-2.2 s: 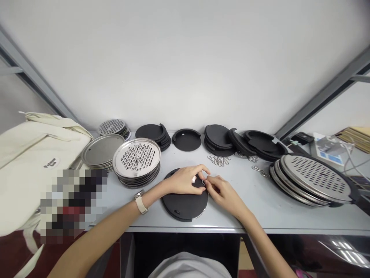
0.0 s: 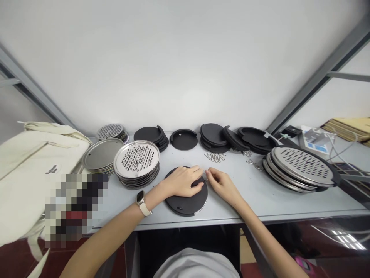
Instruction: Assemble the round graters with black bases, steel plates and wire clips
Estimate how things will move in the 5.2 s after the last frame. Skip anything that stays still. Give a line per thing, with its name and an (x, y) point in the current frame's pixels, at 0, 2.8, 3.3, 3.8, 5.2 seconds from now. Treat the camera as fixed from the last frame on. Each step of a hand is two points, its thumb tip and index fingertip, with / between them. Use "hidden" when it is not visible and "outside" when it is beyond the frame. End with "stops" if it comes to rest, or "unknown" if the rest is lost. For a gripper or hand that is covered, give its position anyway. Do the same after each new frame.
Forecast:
right hand: (207, 173)/(213, 183) (206, 179)/(213, 190) (206, 180)/(211, 191) (208, 179)/(211, 188) (207, 178)/(213, 188)

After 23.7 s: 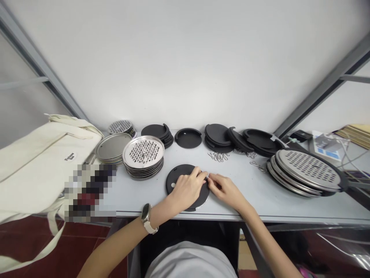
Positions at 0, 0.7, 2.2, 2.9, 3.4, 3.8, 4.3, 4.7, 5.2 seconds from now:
left hand: (204, 181)/(208, 174) (204, 181)/(207, 173) (204, 180)/(207, 175) (205, 182)/(208, 174) (205, 181)/(205, 176) (204, 181)/(201, 178) (205, 181)/(206, 174) stops
right hand: (209, 180)/(212, 188) (209, 179)/(210, 188) (209, 179)/(210, 188) (210, 179)/(211, 189) (213, 181)/(221, 191) (209, 180)/(215, 187) stops

